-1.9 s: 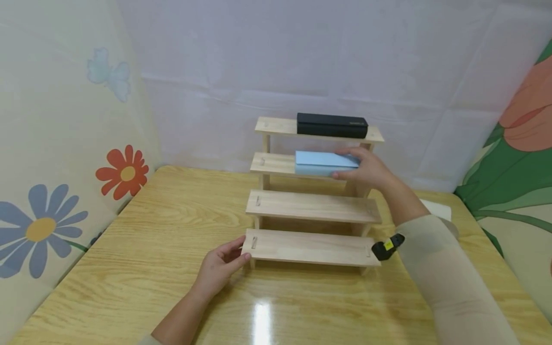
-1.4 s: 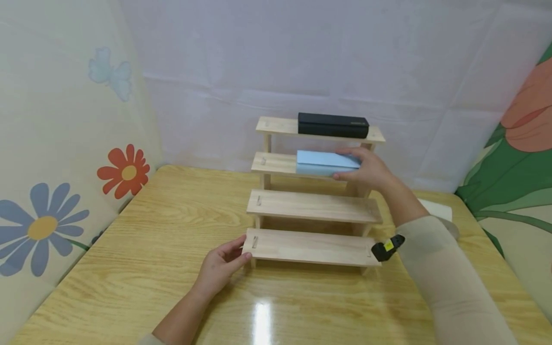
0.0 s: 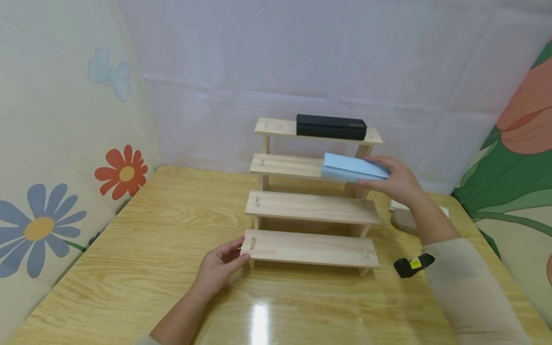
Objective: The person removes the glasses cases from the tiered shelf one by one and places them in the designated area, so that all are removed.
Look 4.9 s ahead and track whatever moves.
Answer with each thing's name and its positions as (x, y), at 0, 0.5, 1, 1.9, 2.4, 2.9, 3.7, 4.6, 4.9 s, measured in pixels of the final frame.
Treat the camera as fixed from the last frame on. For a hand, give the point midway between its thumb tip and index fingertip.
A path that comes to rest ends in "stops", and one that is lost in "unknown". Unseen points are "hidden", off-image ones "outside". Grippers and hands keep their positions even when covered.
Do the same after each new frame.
light blue glasses case: (355, 170) (369, 171) (382, 173) (409, 181) (420, 186) (429, 196) (433, 218) (429, 236) (429, 242)
right hand: (342, 169) (356, 171) (368, 173) (395, 180) (406, 186) (415, 197) (419, 218) (416, 237) (415, 242)

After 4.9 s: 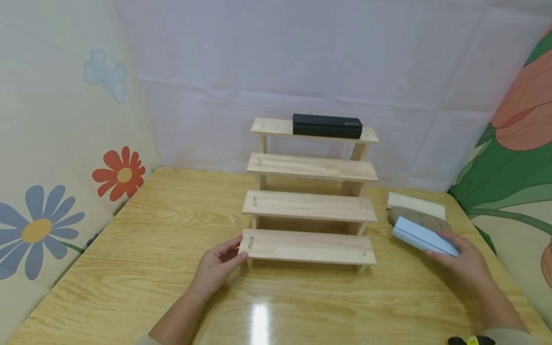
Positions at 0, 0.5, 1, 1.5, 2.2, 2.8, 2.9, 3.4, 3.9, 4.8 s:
right hand: (412, 239) (410, 244) (410, 244) (409, 245) (416, 246) (422, 240) (422, 239) (425, 236) (430, 234) (429, 224)

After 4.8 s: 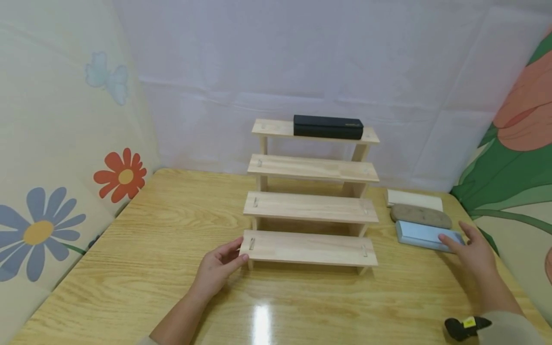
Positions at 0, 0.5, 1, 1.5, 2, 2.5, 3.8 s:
right hand: (431, 225) (423, 213) (412, 197) (404, 181) (390, 165) (375, 147) (333, 118)

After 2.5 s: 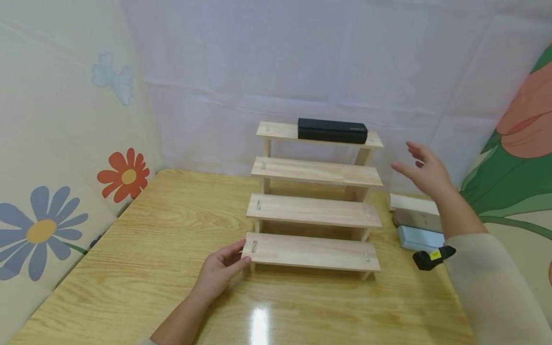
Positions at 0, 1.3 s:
right hand: (379, 151) (338, 122)

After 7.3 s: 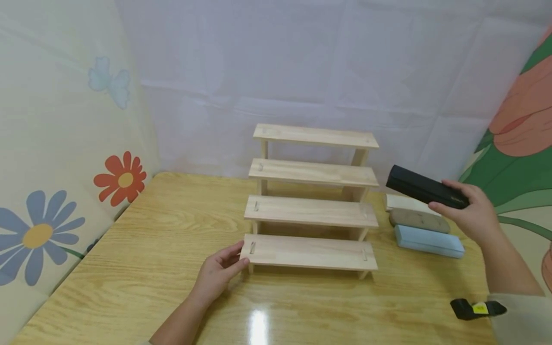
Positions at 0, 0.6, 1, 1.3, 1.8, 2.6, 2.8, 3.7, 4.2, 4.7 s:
black glasses case: (427, 189) (435, 208) (438, 220) (441, 231) (440, 245) (436, 264) (437, 266) (434, 267) (435, 266) hidden
right hand: (415, 190) (423, 209) (427, 221) (429, 232) (428, 247) (424, 263) stops

